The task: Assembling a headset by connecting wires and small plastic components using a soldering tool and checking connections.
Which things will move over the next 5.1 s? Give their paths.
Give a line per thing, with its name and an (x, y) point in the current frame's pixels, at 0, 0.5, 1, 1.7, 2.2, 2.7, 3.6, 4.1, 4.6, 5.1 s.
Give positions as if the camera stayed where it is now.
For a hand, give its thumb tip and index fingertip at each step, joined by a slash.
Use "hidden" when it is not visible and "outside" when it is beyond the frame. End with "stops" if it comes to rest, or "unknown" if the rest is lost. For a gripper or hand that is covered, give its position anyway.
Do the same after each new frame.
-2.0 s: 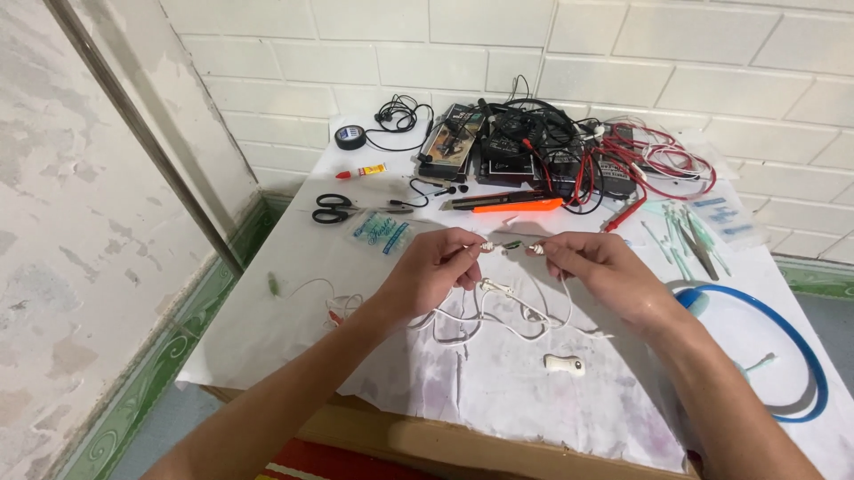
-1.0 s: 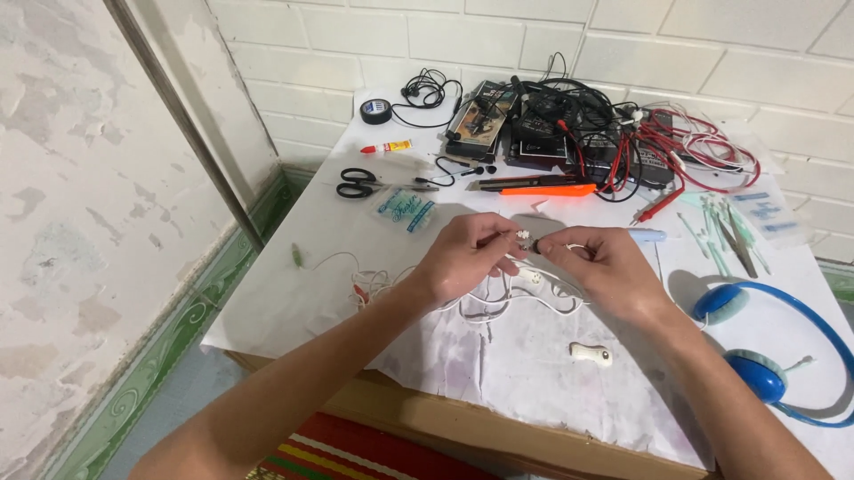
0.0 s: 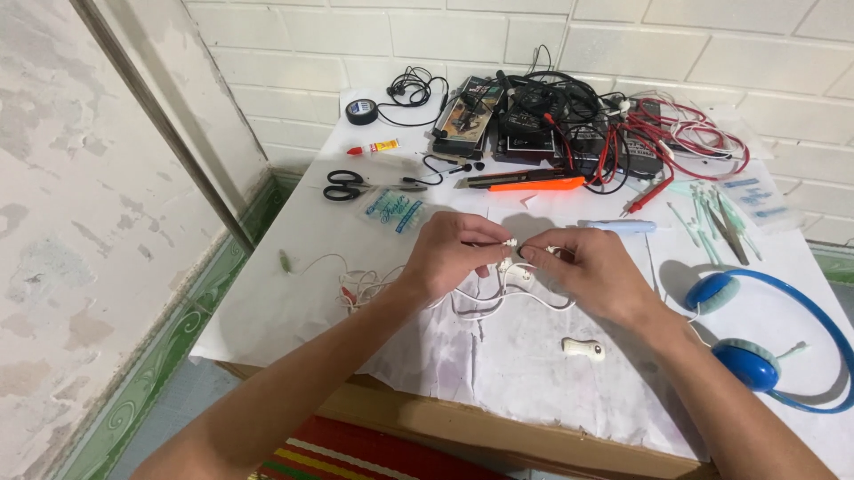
white headset cable with inline circuit board: (516, 248) (520, 270) (516, 264) (515, 267) (516, 267) (520, 270) (516, 270) (514, 267) stops
left hand: (509, 256)/(509, 241) (514, 269)/(511, 256) (502, 266)/(505, 253) (497, 264)/(504, 253) (502, 266)/(503, 256) (506, 268)/(505, 258) (498, 270)/(505, 266) (495, 276)/(507, 270) (494, 277)/(506, 272) (492, 278)/(500, 271)
right hand: (533, 258)/(524, 258) (533, 285)/(530, 281) (532, 278)/(525, 261) (533, 277)/(525, 264) (532, 280)/(526, 266) (535, 280)/(524, 268) (534, 278)/(527, 267) (528, 282)/(521, 271) stops

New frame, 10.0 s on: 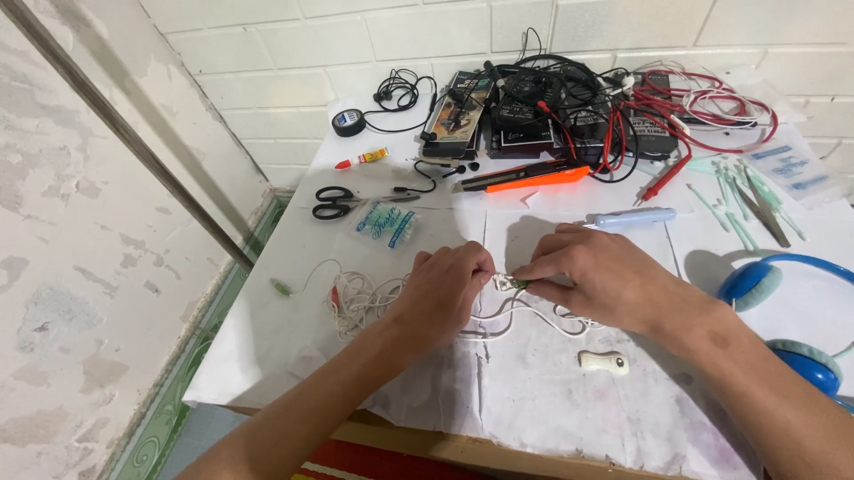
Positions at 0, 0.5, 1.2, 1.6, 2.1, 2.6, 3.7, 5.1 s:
white headset cable with inline circuit board: (516, 283) (515, 282) (511, 282) (512, 283) (513, 284) (511, 282) (509, 285) (524, 259)
white plastic casing base: (504, 281) (508, 282) (502, 283) (504, 284) (505, 284) (505, 282) hidden (515, 254)
left hand: (484, 278)/(492, 271) (492, 280)/(495, 273) (485, 278)/(482, 279) (489, 282)/(482, 285) (491, 283)/(477, 285) (492, 278)/(475, 277) (483, 310)/(479, 301) (502, 264)/(505, 232)
right hand: (531, 288)/(521, 285) (535, 289)/(527, 286) (532, 287)/(530, 292) (532, 288)/(537, 297) (532, 289)/(544, 300) (532, 291)/(539, 300) (537, 303)/(517, 282) (537, 265)/(538, 260)

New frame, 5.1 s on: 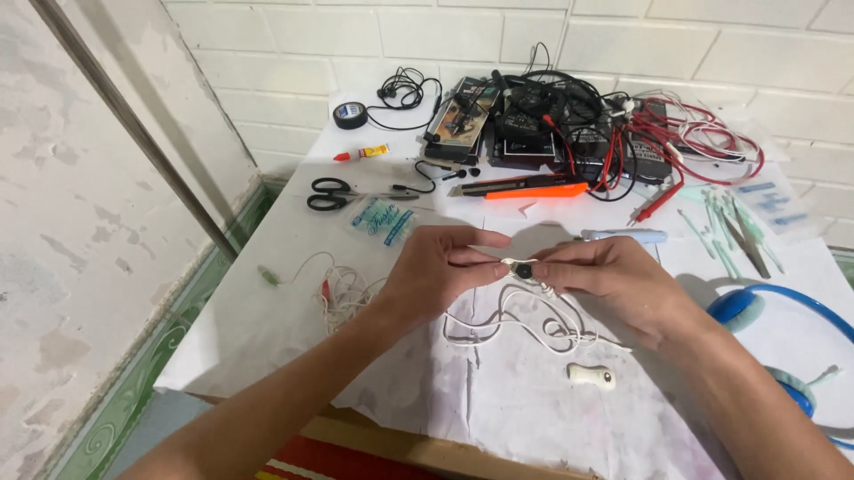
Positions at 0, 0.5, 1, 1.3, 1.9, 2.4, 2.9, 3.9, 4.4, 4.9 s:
left hand: (502, 274)/(507, 243) (508, 287)/(516, 259) (512, 280)/(516, 251) (511, 277)/(511, 242) (508, 273)/(505, 232) (508, 277)/(505, 228) (514, 278)/(504, 216) (502, 263)/(503, 247) (508, 272)/(504, 253) (507, 280)/(507, 256)
right hand: (535, 278)/(536, 273) (538, 286)/(542, 271) (536, 288)/(539, 271) (534, 287)/(535, 268) (528, 295)/(525, 265) (536, 286)/(532, 275) (534, 278)/(532, 274) (535, 293)/(530, 277) stops

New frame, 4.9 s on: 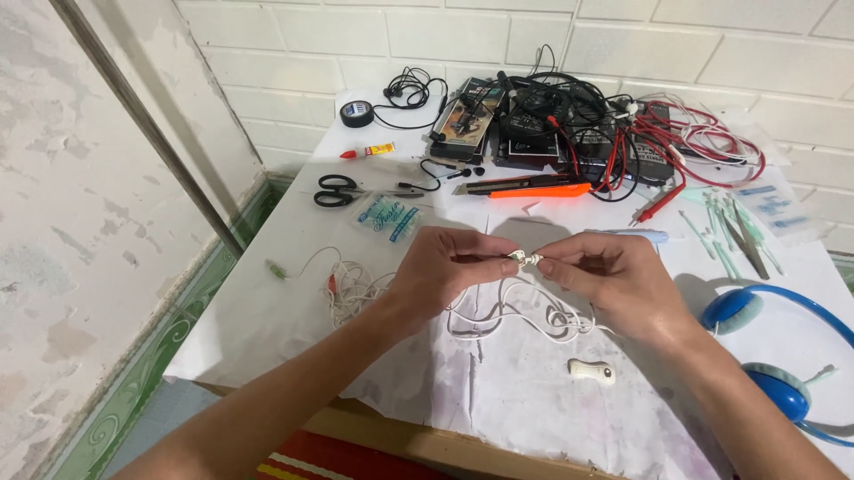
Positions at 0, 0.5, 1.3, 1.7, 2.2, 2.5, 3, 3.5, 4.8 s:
white headset cable with inline circuit board: (526, 260) (527, 268) (529, 281) (526, 278) (528, 282) (526, 282) (531, 284) (528, 275) (532, 249)
white plastic casing base: (519, 256) (524, 266) (527, 279) (525, 277) (527, 281) (527, 281) (530, 282) (529, 275) hidden
left hand: (512, 271)/(512, 248) (513, 275)/(516, 237) (516, 287)/(524, 238) (514, 287)/(522, 240) (521, 291)/(524, 244) (515, 290)/(519, 231) (521, 292)/(527, 232) (519, 287)/(523, 221) (526, 251)/(517, 251)
right hand: (538, 283)/(534, 267) (541, 280)/(536, 268) (552, 295)/(543, 290) (547, 287)/(541, 283) (548, 293)/(541, 287) (546, 293)/(538, 282) (546, 296)/(543, 287) (545, 292)/(534, 279) (549, 255)/(547, 249)

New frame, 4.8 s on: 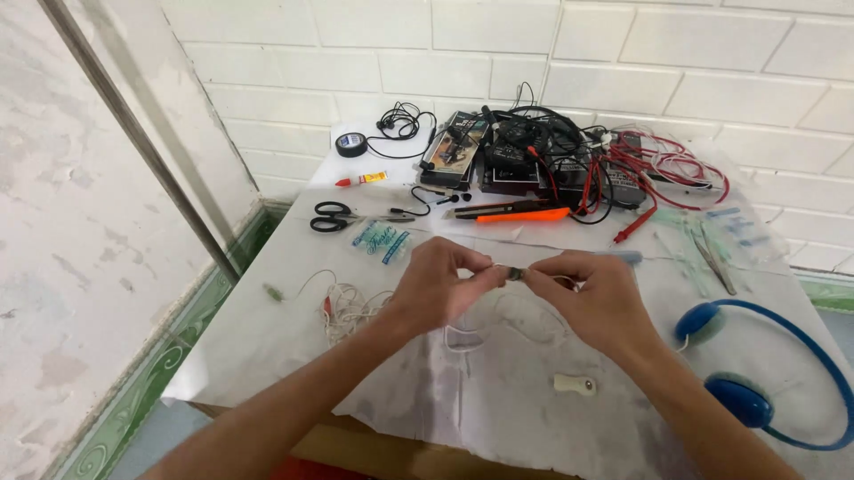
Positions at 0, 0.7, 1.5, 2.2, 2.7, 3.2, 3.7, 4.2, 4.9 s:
white headset cable with inline circuit board: (515, 273) (513, 292) (501, 292) (501, 292) (489, 287) (510, 258) (519, 264) (521, 269) (511, 253)
white plastic casing cover with hole: (574, 384) (574, 384) (574, 384) (566, 404) (556, 220) hidden hidden hidden (529, 241)
left hand: (508, 275)/(501, 275) (498, 286)/(490, 242) (425, 231)/(388, 222) (483, 286)/(485, 274) (495, 297)/(493, 290) (496, 243)/(495, 246) (503, 252)/(506, 258) (508, 277)/(522, 258) (497, 258)/(511, 227)
right hand: (530, 279)/(528, 273) (520, 303)/(517, 287) unknown

